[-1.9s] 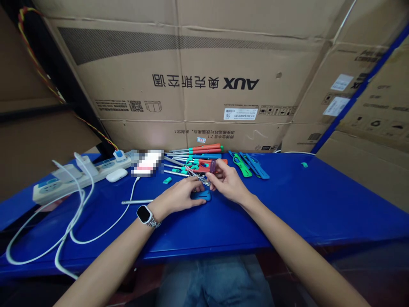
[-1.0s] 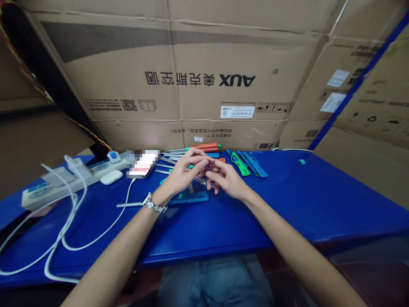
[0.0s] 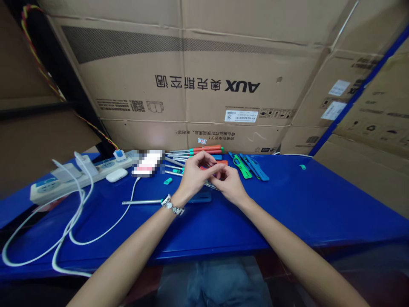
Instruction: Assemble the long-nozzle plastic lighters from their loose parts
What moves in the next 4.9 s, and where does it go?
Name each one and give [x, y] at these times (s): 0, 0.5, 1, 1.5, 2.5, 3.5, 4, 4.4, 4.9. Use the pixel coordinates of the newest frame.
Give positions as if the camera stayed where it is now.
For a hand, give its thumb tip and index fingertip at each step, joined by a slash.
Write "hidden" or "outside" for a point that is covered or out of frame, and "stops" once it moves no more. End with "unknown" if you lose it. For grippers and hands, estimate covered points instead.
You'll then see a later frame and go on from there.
red-handled small screwdriver: hidden hidden hidden hidden [212, 178] [212, 174] [221, 165] [232, 198] [230, 196]
blue long-nozzle lighter: [194, 197] [194, 197] [194, 197] [194, 197] [197, 197] [198, 197] [198, 197] [200, 197] [209, 186]
left hand: [223, 165]/[215, 165] [219, 165]/[214, 163] [215, 167]/[219, 167] [214, 166]/[220, 166] [206, 200]/[206, 194] [207, 201]/[205, 194] [206, 201]/[205, 194] [201, 201]/[200, 194] [209, 195]/[215, 186]
right hand: [206, 175]/[220, 178] [205, 179]/[210, 176] [205, 180]/[207, 180] [209, 177]/[205, 177] [213, 172]/[202, 164] [204, 176]/[217, 175] [213, 165]/[218, 168] [218, 179]/[223, 186] [213, 192]/[210, 185]

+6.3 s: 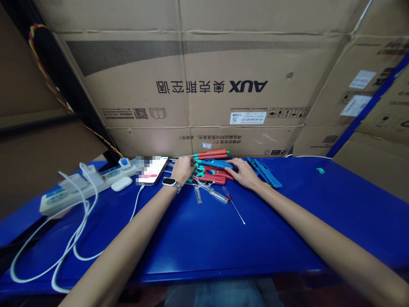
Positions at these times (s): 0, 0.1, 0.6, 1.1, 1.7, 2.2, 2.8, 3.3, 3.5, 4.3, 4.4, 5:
green lighter casing half: [250, 175] [250, 175] [250, 175] [250, 175] [250, 175] [250, 175] [247, 170] [250, 176] [254, 187] [255, 188] [251, 189] [253, 192]
green lighter casing half: hidden hidden hidden hidden hidden hidden hidden hidden hidden [250, 166] [252, 170] [251, 181]
blue lighter casing half: [267, 174] [267, 174] [267, 174] [267, 174] [267, 174] [267, 174] [267, 174] [267, 174] [267, 174] [254, 162] [255, 163] [254, 169]
left hand: [193, 166]/[194, 164] [191, 165]/[194, 163] [189, 188]/[192, 189] [192, 171]/[193, 171] [192, 168]/[193, 171] [184, 187]/[186, 190] [234, 172]/[234, 177] [238, 177]/[242, 173] [242, 180]/[243, 181] [244, 174]/[245, 170] [244, 173]/[246, 168] [244, 175]/[240, 176]
right hand: [226, 168]/[225, 164] [225, 169]/[224, 164] [222, 171]/[221, 163] [203, 174]/[205, 175] [206, 176]/[206, 177] [203, 194]/[202, 188] [245, 177]/[249, 169] [247, 181]/[248, 173] [253, 179]/[254, 175] [257, 174]/[257, 173] [257, 174]/[257, 174] [256, 178]/[254, 175]

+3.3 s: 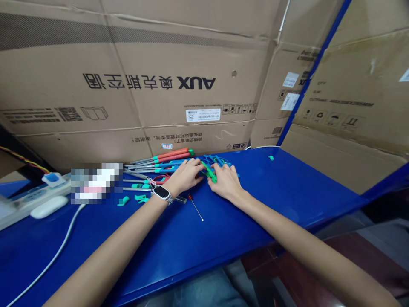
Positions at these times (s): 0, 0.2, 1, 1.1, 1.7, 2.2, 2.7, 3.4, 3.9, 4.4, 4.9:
green lighter casing half: [210, 173] [214, 183] [215, 184] [212, 186] [211, 189] [180, 200] [169, 215] [176, 182] [159, 181] stops
green lighter casing half: hidden hidden [211, 163] [213, 167] [213, 178] [199, 176] [199, 176] [205, 184] [210, 183] [168, 215] [156, 219]
blue lighter casing half: [216, 160] [216, 160] [213, 159] [213, 160] [213, 166] [207, 174] stops
left hand: [201, 176]/[205, 171] [205, 178]/[206, 179] [207, 172]/[209, 168] [207, 171]/[209, 166] [204, 173]/[201, 175] [172, 205]/[170, 203] [166, 219]/[166, 210] [177, 186]/[177, 187] [196, 189]/[197, 186] [164, 220]/[167, 209] [137, 187]/[145, 187]
right hand: [209, 178]/[211, 170] [214, 176]/[216, 172] [218, 170]/[219, 169] [218, 171]/[218, 170] [217, 174]/[216, 171] [181, 206]/[181, 197] [177, 217]/[178, 209] [203, 189]/[204, 183] [216, 189]/[210, 182] [181, 217]/[174, 216] [173, 189]/[172, 190]

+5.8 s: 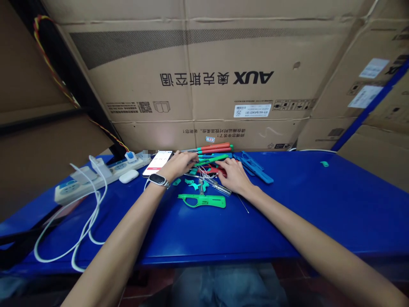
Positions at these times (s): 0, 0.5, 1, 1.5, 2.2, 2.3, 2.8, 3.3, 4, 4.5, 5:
green lighter casing half: [216, 159] [216, 159] [224, 157] [227, 157] stops
igniter with thin wires: [203, 181] [202, 175] [204, 173] [203, 170] [202, 171] [202, 171] [203, 171] [204, 169] [205, 169] [205, 173] [202, 166]
left hand: [194, 162]/[196, 163] [201, 158]/[201, 158] [199, 159]/[200, 161] [198, 160]/[199, 162] [198, 160]/[199, 162] [198, 160]/[199, 162] [196, 160]/[198, 161] [197, 160]/[198, 162] [198, 160]/[198, 162] [197, 157]/[197, 159] [198, 150]/[197, 153]
right hand: [219, 171]/[215, 164] [214, 172]/[213, 169] [211, 176]/[214, 168] [205, 174]/[210, 174] [204, 174]/[209, 176] [204, 175]/[208, 177] [212, 172]/[211, 171] [211, 170]/[212, 167] [212, 165]/[212, 165] [209, 176]/[212, 175] unknown

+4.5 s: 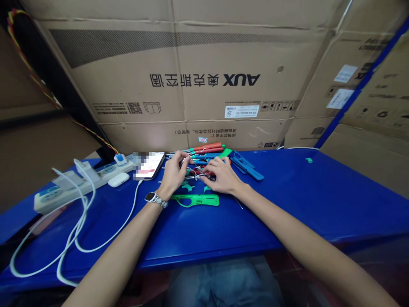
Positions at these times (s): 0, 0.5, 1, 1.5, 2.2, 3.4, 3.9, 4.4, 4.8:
igniter with thin wires: [198, 173] [196, 165] [202, 175] [200, 192] [199, 191] [199, 194] stops
left hand: [190, 157]/[190, 159] [191, 150]/[190, 153] [191, 172]/[188, 176] [187, 192]/[188, 196] [185, 193]/[183, 196] [191, 199]/[194, 202] [191, 200]/[192, 204] [192, 200]/[191, 207] [194, 203]/[192, 208]

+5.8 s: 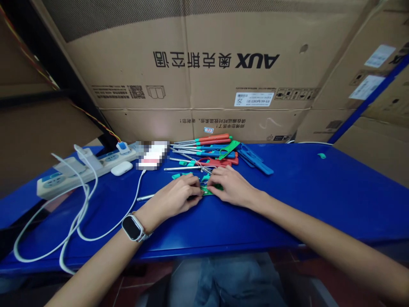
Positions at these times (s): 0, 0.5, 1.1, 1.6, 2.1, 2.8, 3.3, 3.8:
metal nozzle tube: [145, 198] [146, 197] [145, 201] [143, 202] [139, 205] stops
left hand: [202, 197]/[201, 201] [203, 196]/[208, 193] [203, 196]/[207, 195] [202, 196]/[207, 195] [201, 194]/[202, 191] stops
right hand: [209, 188]/[209, 189] [213, 193]/[213, 197] [212, 182]/[214, 180] [210, 189]/[208, 188] [212, 191]/[206, 192] stops

